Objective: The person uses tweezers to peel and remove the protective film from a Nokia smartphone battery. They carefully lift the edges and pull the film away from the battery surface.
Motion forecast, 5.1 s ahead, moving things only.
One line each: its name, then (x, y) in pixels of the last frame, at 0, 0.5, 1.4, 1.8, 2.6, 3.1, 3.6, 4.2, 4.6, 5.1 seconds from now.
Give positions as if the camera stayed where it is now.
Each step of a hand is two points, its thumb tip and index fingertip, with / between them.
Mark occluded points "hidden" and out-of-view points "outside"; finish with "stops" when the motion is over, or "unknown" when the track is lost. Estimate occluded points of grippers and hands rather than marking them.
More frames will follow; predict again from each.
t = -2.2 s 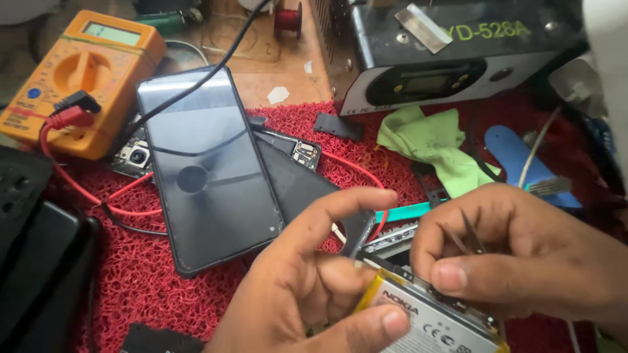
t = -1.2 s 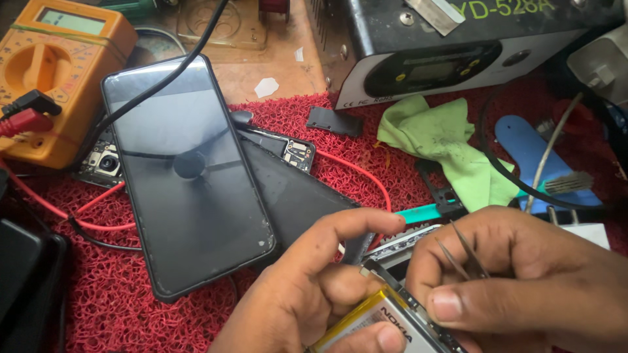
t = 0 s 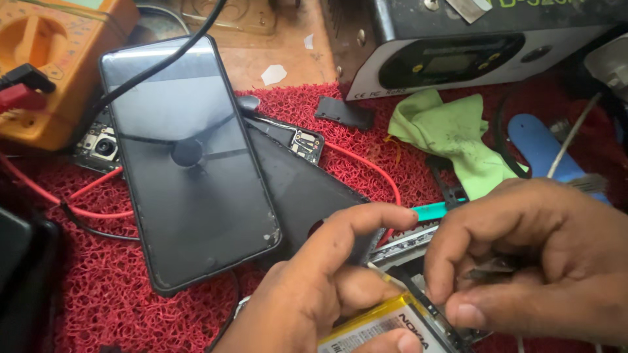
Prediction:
metal tweezers: (493, 269) (480, 266) (478, 266) (475, 267) (474, 266) (475, 266) (475, 267) (474, 271) (469, 273) (468, 270)
left hand: (412, 329)/(405, 219) (417, 332)/(407, 223) (417, 326)/(413, 262) (416, 321)/(413, 261) (416, 321)/(413, 258) (415, 321)/(412, 262) (415, 320)/(411, 262) (411, 323)/(407, 246) stops
right hand: (464, 318)/(453, 289) (456, 325)/(450, 299) (457, 328)/(442, 311) (454, 327)/(447, 304) (453, 326)/(445, 303) (453, 325)/(440, 312) (453, 326)/(444, 307) (449, 325)/(448, 325) (451, 327)/(450, 330) (452, 311)/(435, 315)

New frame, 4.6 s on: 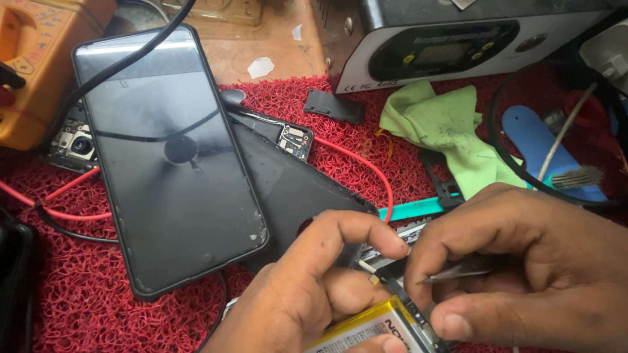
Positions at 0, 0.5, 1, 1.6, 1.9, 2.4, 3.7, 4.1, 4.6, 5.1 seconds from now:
Nokia battery with yellow edges: (369, 335) (368, 336) (369, 338) (372, 340) (371, 340) (372, 340) outside outside outside (324, 296)
metal tweezers: (461, 273) (461, 269) (489, 238) (496, 256) (501, 269) (497, 290) (475, 289) hidden hidden hidden
left hand: (399, 325)/(398, 246) (400, 327)/(398, 247) (389, 314)/(398, 243) (399, 330)/(404, 261) (397, 330)/(405, 260) (399, 326)/(405, 261) outside/(396, 304) outside/(379, 342) outside/(322, 324) outside/(309, 296)
right hand: (442, 330)/(441, 332) (443, 313)/(426, 316) (466, 227)/(451, 220) (499, 297)/(479, 297) (491, 319)/(455, 287) (480, 329)/(479, 319) (440, 302)/(427, 257) outside outside (378, 334)/(367, 318)

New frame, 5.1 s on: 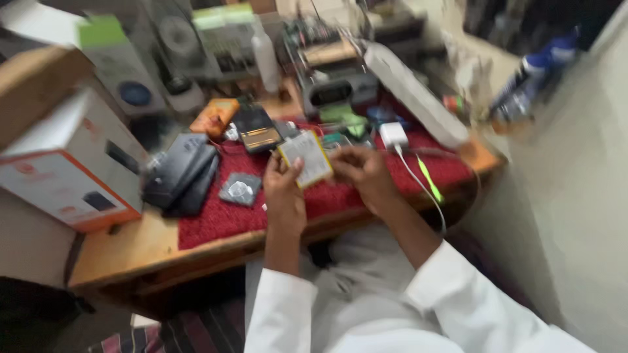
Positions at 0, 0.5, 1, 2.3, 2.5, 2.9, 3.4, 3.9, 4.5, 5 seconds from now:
Nokia battery with yellow edges: (306, 159) (295, 202) (284, 193) (347, 263) (363, 270) (365, 270) (376, 282) (459, 336) outside (488, 330)
left hand: (303, 174)/(298, 155) (290, 196)/(283, 179) (283, 197)/(277, 182) (350, 262)/(344, 243) (366, 271)/(360, 251) (371, 271)/(367, 255) (388, 291)/(382, 264) outside outside outside
right hand: (338, 189)/(334, 186) (335, 187)/(327, 186) (336, 192)/(333, 185) (385, 278)/(383, 274) (386, 291)/(380, 275) (375, 289)/(376, 273) (393, 294)/(389, 279) outside/(488, 319) outside/(535, 331) outside/(521, 340)

